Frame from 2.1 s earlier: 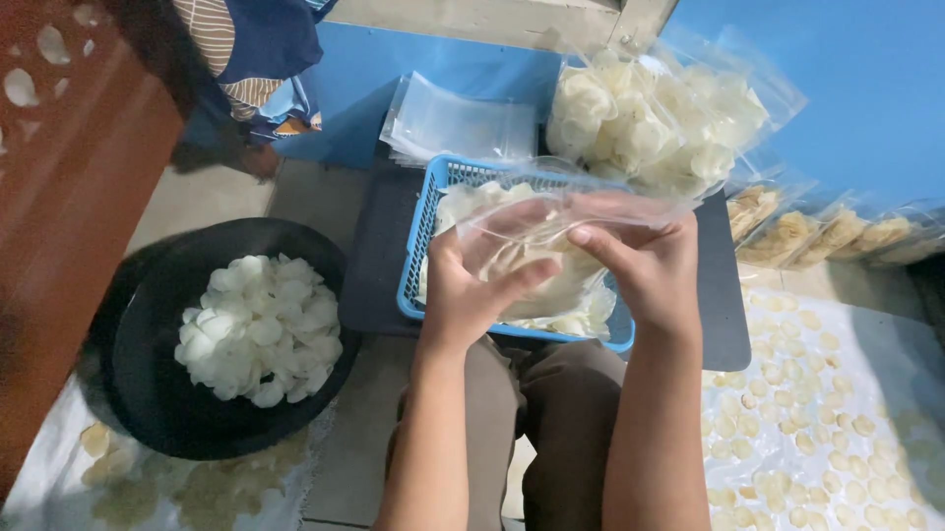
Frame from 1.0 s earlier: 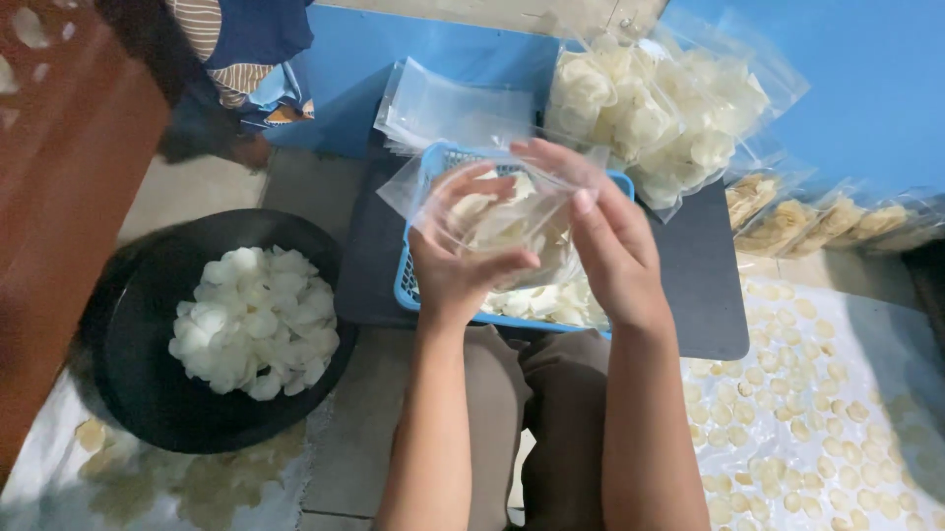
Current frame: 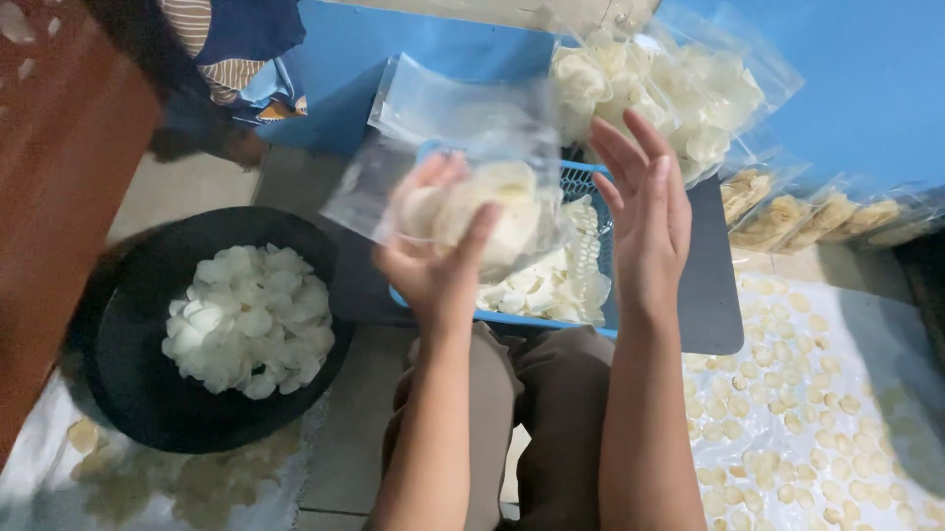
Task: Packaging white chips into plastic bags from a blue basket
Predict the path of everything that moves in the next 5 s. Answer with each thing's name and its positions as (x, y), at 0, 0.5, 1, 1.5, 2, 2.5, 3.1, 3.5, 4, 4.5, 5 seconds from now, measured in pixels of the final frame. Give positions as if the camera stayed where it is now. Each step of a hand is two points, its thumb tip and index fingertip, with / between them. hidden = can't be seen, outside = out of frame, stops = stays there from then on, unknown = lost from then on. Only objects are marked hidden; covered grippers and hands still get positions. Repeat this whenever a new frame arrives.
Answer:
clear plastic bag with white chips: (470, 207) (488, 202) (511, 204) (512, 245) (528, 240) (550, 257) (545, 255) (541, 253) (546, 260) (537, 254) (517, 226)
left hand: (506, 211)/(434, 156) (534, 225)/(456, 149) (553, 271)/(489, 160) (513, 268)/(498, 218) (537, 277)/(510, 215) (546, 315)/(538, 232) (541, 315)/(536, 227) (535, 310)/(526, 221) (542, 317)/(531, 229) (517, 309)/(521, 234) (520, 288)/(497, 211)
right hand: (664, 159)/(633, 111) (672, 167)/(606, 111) (581, 194)/(540, 169) (545, 246)/(528, 186) (549, 220)/(558, 197) (554, 311)/(551, 226) (581, 290)/(582, 234) (572, 298)/(565, 213) (575, 301)/(556, 238) (571, 291)/(558, 248) (588, 269)/(587, 255)

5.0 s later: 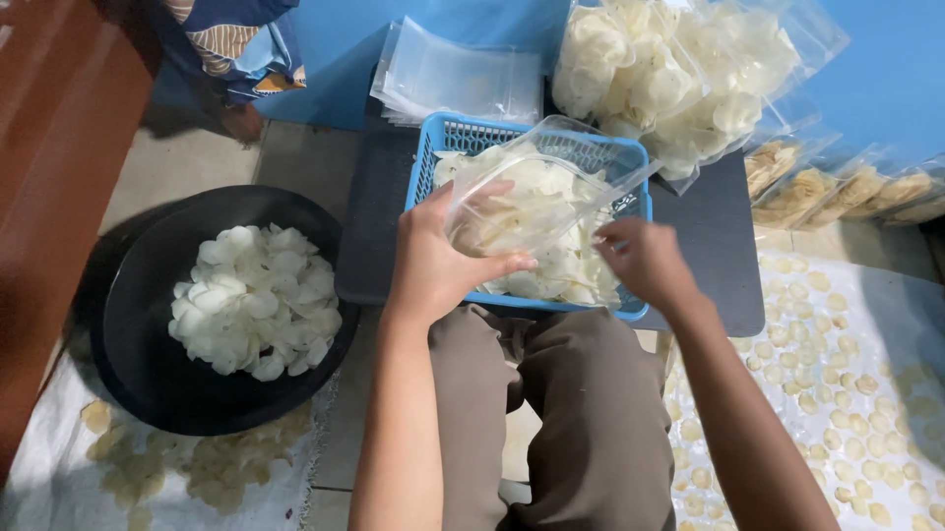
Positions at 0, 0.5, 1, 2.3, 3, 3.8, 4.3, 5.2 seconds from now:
clear plastic bag with white chips: (529, 204) (531, 200) (544, 216) (547, 238) (529, 191) (573, 240) (567, 244) (572, 255)
left hand: (532, 270)/(507, 187) (541, 265)/(510, 177) (527, 282)/(510, 201) (554, 293)/(540, 204) (538, 257)/(501, 169) (556, 298)/(554, 208) (541, 302)/(547, 212) (548, 306)/(553, 223)
right hand: (600, 249)/(598, 234) (572, 272)/(573, 265) (710, 146)/(705, 142) (638, 218)/(582, 210) (581, 239)/(583, 235) (600, 220)/(609, 224) (612, 249)/(615, 245) (637, 261)/(588, 246)

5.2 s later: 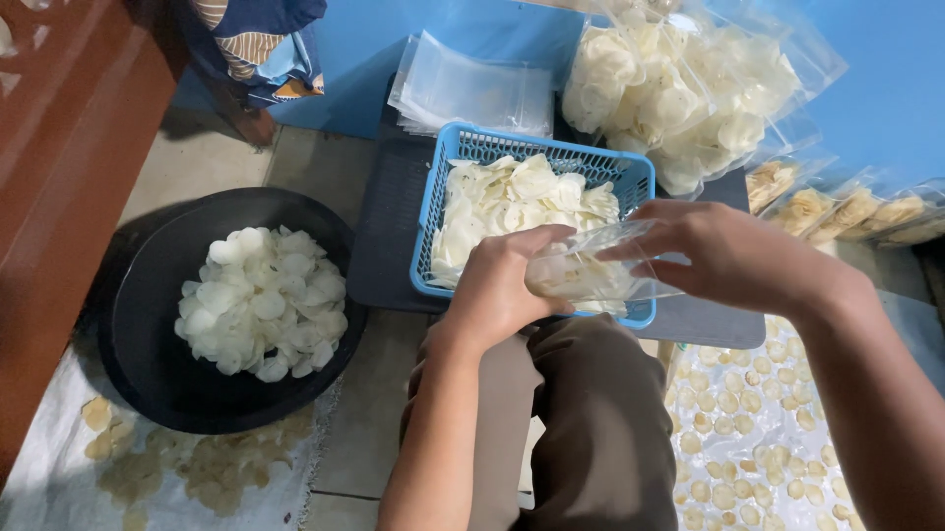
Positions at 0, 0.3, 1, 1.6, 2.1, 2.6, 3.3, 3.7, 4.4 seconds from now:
clear plastic bag with white chips: (588, 265) (582, 267) (600, 183) (643, 172) (659, 211) (668, 197) (651, 206) stops
left hand: (562, 314)/(570, 234) (556, 316)/(566, 230) (614, 253)/(595, 123) (690, 161)/(657, 118) (694, 174)/(672, 129) (692, 166)/(678, 123) (675, 172)/(671, 151) (677, 168)/(678, 157) (688, 169)/(681, 160)
right hand: (650, 272)/(603, 257) (648, 277)/(619, 264) (629, 194)/(640, 155) (698, 140)/(690, 148) (711, 157)/(714, 159) (730, 155)/(742, 155) (692, 175)/(699, 169) (698, 185)/(696, 176) (692, 190)/(693, 184)

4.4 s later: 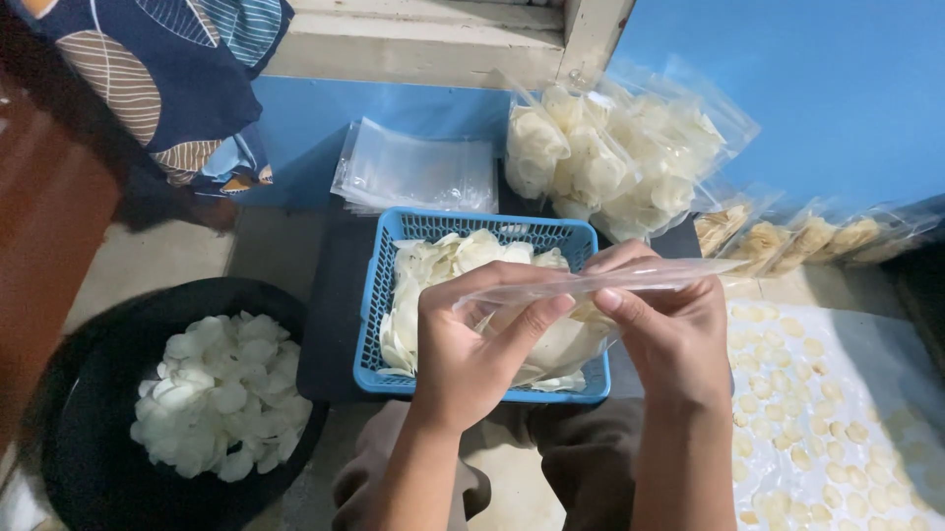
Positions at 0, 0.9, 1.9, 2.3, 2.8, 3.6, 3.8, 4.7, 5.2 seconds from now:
clear plastic bag with white chips: (555, 324) (560, 323) (565, 327) (573, 323) (575, 326) (576, 323) (585, 317) (574, 308) (561, 318)
left hand: (574, 296)/(570, 283) (573, 296)/(566, 287) (578, 307)/(576, 294) (583, 304)/(577, 286) (575, 297)/(567, 286) (566, 301)/(561, 287) (580, 332)/(545, 245) (524, 277)/(528, 277) (548, 299)/(504, 291)
right hand: (597, 296)/(599, 288) (584, 305)/(626, 233) (592, 301)/(627, 260) (602, 294)/(642, 255) (599, 294)/(638, 254) (607, 300)/(649, 256) (623, 295)/(661, 246) (621, 293)/(660, 256) (587, 303)/(628, 219)

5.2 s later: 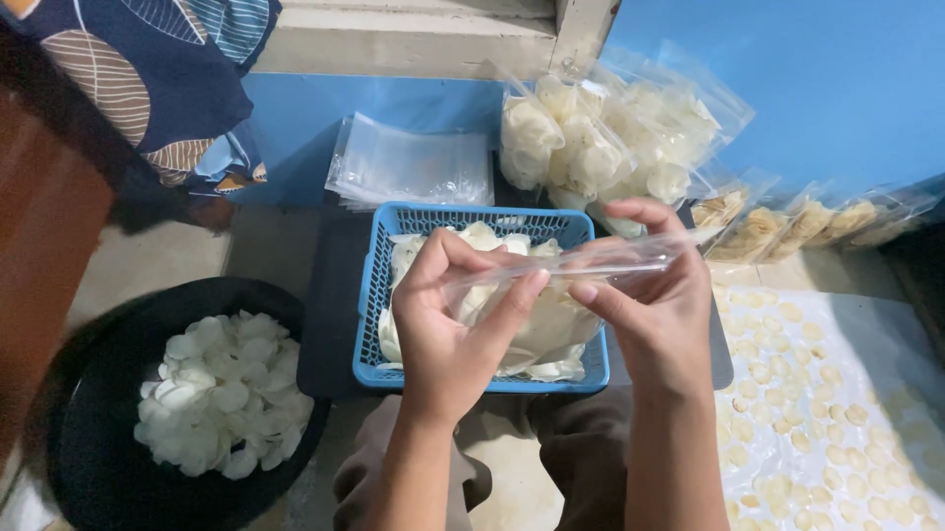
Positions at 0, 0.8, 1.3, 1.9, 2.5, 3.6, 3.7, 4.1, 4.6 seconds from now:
clear plastic bag with white chips: (554, 307) (555, 318) (565, 320) (537, 323) (532, 313) (619, 196) (617, 196) (616, 213) (560, 220)
left hand: (539, 288)/(495, 281) (509, 278)/(533, 267) (493, 286)/(538, 275) (460, 246)/(511, 255) (521, 269)/(517, 249) (512, 295)/(496, 281) (513, 295)/(505, 283) (497, 295)/(509, 291) (481, 300)/(492, 298)
right hand: (579, 291)/(619, 206) (630, 264)/(614, 240) (673, 236)/(656, 238) (654, 229)/(624, 242) (591, 250)/(585, 247) (663, 226)/(669, 224) (653, 226)/(668, 223) (625, 233)/(665, 212) (524, 281)/(584, 223)

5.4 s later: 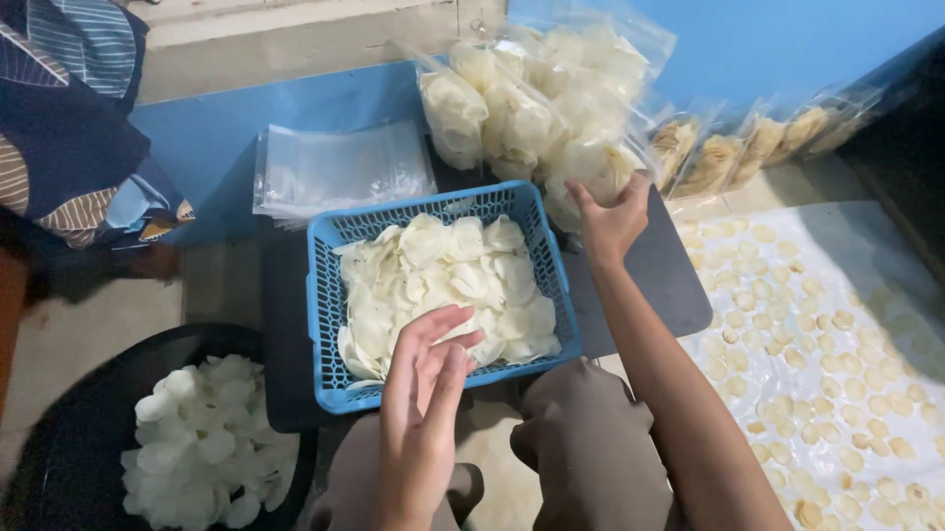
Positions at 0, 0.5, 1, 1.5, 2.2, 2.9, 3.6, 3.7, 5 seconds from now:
clear plastic bag with white chips: (594, 174) (570, 159) (551, 170) stops
empty clear zip bag: (343, 167) (343, 167) (343, 167) (350, 154) (304, 225) (369, 320) (438, 99) (415, 93) (487, 203)
left hand: (460, 356)/(463, 314) (456, 345)/(456, 307) (340, 332)/(354, 305) (365, 314)/(379, 296) (301, 282)/(333, 257) (438, 331)/(425, 381) (507, 247)/(461, 241) (429, 213)/(427, 211) (564, 264)/(474, 256)
right hand: (573, 185)/(616, 177) (551, 204)/(587, 173) (530, 214)/(561, 169) (404, 167)/(446, 153) (355, 254)/(330, 248) (422, 376)/(411, 318) (508, 165)/(497, 160) (504, 175)/(491, 168) (432, 169)/(438, 110)

